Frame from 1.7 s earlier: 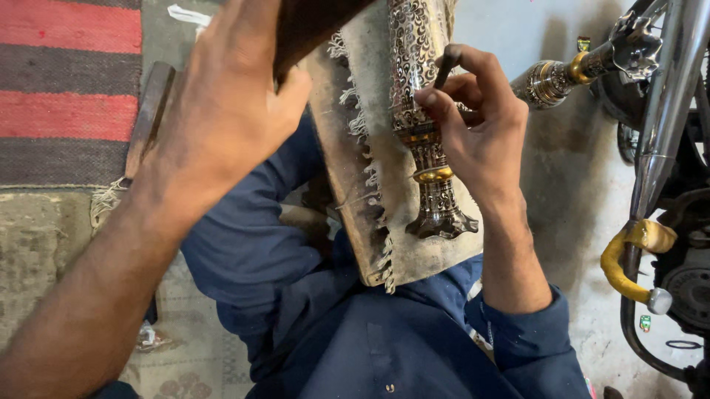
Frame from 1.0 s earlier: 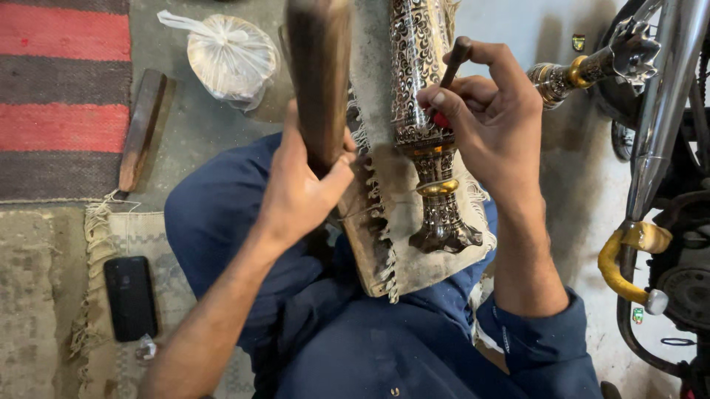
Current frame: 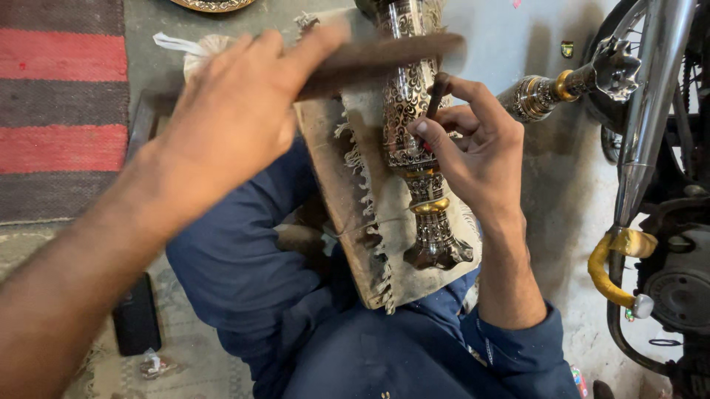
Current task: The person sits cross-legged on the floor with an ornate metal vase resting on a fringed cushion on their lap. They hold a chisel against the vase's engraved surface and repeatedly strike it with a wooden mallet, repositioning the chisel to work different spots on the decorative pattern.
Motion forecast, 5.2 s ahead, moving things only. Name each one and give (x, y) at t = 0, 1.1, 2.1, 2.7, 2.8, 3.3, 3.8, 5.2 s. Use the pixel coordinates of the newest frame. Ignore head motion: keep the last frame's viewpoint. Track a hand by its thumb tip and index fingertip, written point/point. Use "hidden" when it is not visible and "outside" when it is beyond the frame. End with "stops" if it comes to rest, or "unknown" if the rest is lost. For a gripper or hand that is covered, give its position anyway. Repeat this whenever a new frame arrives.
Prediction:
dark wooden mallet stick: (311, 75) (310, 46) (286, 129) (304, 147) (300, 150) (301, 146) (305, 135) (300, 80)
small metal chisel: (435, 100) (432, 100) (433, 108) (424, 120) (424, 121) (424, 121) (422, 119) (416, 102)
left hand: (288, 92)/(334, 12) (293, 75)/outside (325, 194)/(309, 135) (296, 200)/(279, 160) (289, 193)/(277, 143) (274, 173)/(306, 102) (290, 170)/(292, 96) (285, 128)/(313, 47)
right hand: (420, 123)/(435, 81) (422, 122)/(431, 84) (429, 129)/(429, 90) (423, 137)/(427, 97) (422, 137)/(427, 97) (420, 140)/(425, 97) (420, 140)/(424, 98) (425, 127)/(420, 86)

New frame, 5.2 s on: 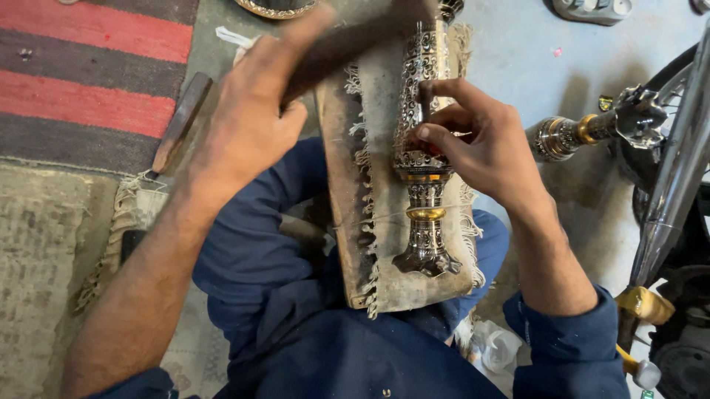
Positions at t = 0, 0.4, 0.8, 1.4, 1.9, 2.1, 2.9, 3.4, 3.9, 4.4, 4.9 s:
dark wooden mallet stick: (316, 61) (302, 105) (303, 161) (315, 104) (313, 102) (310, 102) (314, 99) (322, 116) (319, 128) (311, 235) (304, 247)
small metal chisel: (425, 106) (444, 98) (418, 106) (411, 108) (410, 109) (407, 108) (406, 112) (407, 110) (393, 115) (459, 140) (513, 159)
left hand: (298, 105)/(329, 30) (303, 160)/(297, 114) (343, 197)/(334, 155) (307, 155)/(303, 85) (301, 139)/(303, 65) (303, 137)/(302, 63) (302, 133)/(302, 66) (306, 144)/(317, 77) (303, 158)/(307, 93) (317, 253)/(327, 200) (462, 265)/(475, 250)
right hand: (429, 131)/(430, 93) (442, 118)/(440, 88) (421, 128)/(412, 89) (417, 132)/(405, 92) (417, 134)/(404, 92) (419, 133)/(404, 97) (422, 132)/(398, 96) (417, 131)/(399, 95) (409, 138)/(388, 103) (425, 154)/(448, 119) (504, 158)/(502, 150)

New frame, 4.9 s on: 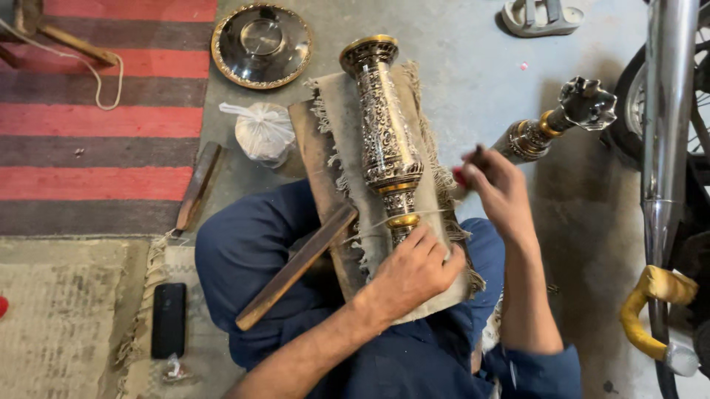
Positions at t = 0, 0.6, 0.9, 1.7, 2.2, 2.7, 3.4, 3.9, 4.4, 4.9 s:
dark wooden mallet stick: (296, 267) (295, 263) (292, 251) (260, 172) (273, 165) (269, 161) (266, 151) (261, 151) (265, 140) (274, 141)
small metal chisel: (474, 161) (421, 162) (395, 149) (376, 152) (379, 156) (380, 151) (381, 148) (396, 144) stops
left hand: (444, 264)/(454, 247) (329, 256)/(316, 225) (299, 270)/(291, 242) (252, 193)/(242, 148) (263, 173)/(277, 135) (255, 169)/(267, 138) (262, 153)/(271, 119) (253, 158)/(264, 119) (267, 163)/(243, 118) (250, 155)/(272, 121)
right hand: (465, 161)/(462, 154) (408, 175)/(422, 148) (388, 164)/(396, 138) (376, 162)/(379, 145) (374, 160)/(384, 143) (372, 160)/(380, 145) (380, 160)/(379, 140) (388, 154)/(392, 136) (387, 158)/(399, 143) (383, 159)/(397, 142)

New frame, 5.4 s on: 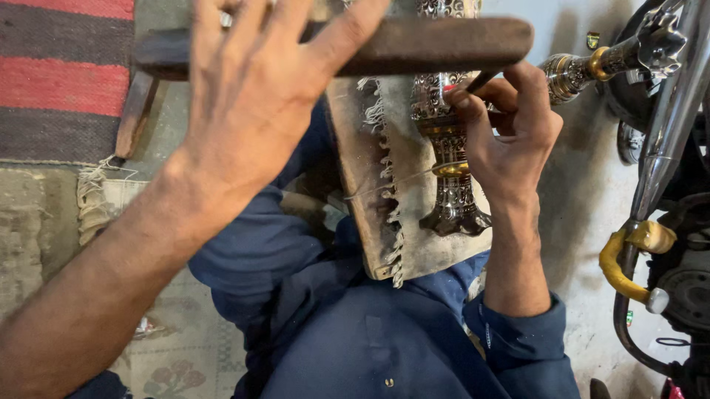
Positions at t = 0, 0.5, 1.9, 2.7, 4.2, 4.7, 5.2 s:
dark wooden mallet stick: (333, 49) (346, 21) (364, 15) outside outside outside outside
small metal chisel: (478, 82) (480, 77) (491, 77) (501, 68) (494, 78) stops
left hand: (293, 55)/outside (323, 29)/outside (339, 30)/outside outside (381, 12)/outside (394, 28)/outside outside
right hand: (463, 92)/(490, 68) (470, 82)/(497, 58) (475, 88)/(504, 66) (480, 85)/(511, 60) (478, 90)/(510, 64) (477, 90)/(510, 61) (478, 88)/(507, 52)

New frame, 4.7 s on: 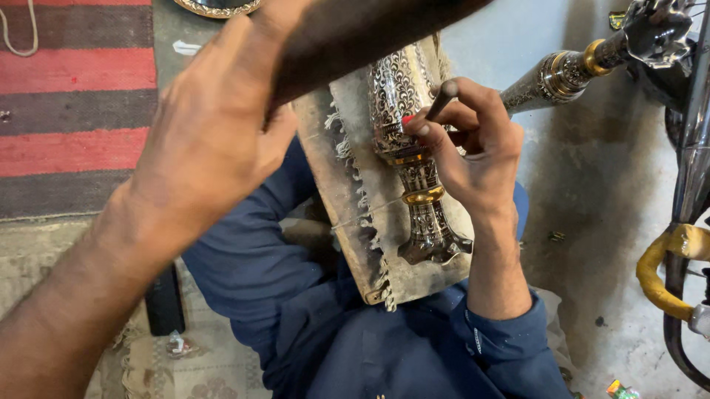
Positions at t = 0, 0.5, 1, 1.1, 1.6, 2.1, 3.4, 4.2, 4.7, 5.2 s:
dark wooden mallet stick: (316, 50) (264, 52) (276, 31) (292, 5) (324, 51) (357, 28) (297, 28) (238, 66) (201, 294) (75, 381)
small metal chisel: (438, 104) (434, 106) (439, 92) (436, 90) (455, 93) (451, 95) (446, 97) (536, 66) (392, 112) hidden
left hand: (288, 102)/outside (244, 49)/outside (255, 39)/outside (279, 53)/outside (285, 100)/outside (303, 69)/outside (264, 31)/outside (210, 138)/(211, 49) (238, 291)/(202, 290) (144, 357)/(86, 360)
right hand: (423, 122)/(446, 93) (421, 122)/(440, 86) (428, 115)/(453, 73) (425, 115)/(441, 80) (438, 114)/(462, 80) (432, 115)/(460, 81) (432, 115)/(450, 75) (522, 81)/(530, 60) (388, 145)/(401, 110) (511, 86)/(494, 127)

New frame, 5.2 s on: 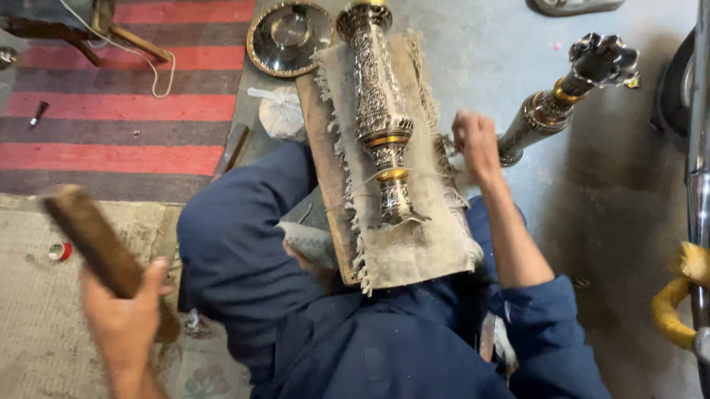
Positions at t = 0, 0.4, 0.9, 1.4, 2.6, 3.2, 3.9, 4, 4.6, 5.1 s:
dark wooden mallet stick: (111, 264) (163, 202) hidden hidden (238, 128) (268, 7) (262, 12) (271, 1) outside outside
small metal chisel: hidden hidden hidden hidden (377, 25) (365, 19) (364, 21) (370, 15) (364, 14) (365, 14)
left hand: (158, 264)/(123, 256) (162, 199)/(166, 202) (234, 227)/(224, 237) (214, 288)/(202, 316) (257, 143)/(244, 117) (262, 17)/outside (254, 19)/outside (261, 28)/outside (281, 8)/outside (271, 10)/outside
right hand: (457, 92)/(452, 127) (422, 135)/(418, 125) (417, 140)/(408, 128) (417, 135)/(422, 117) (370, 43)/(379, 8) (353, 35)/outside (355, 30)/outside (357, 25)/outside (353, 29)/outside (354, 27)/outside

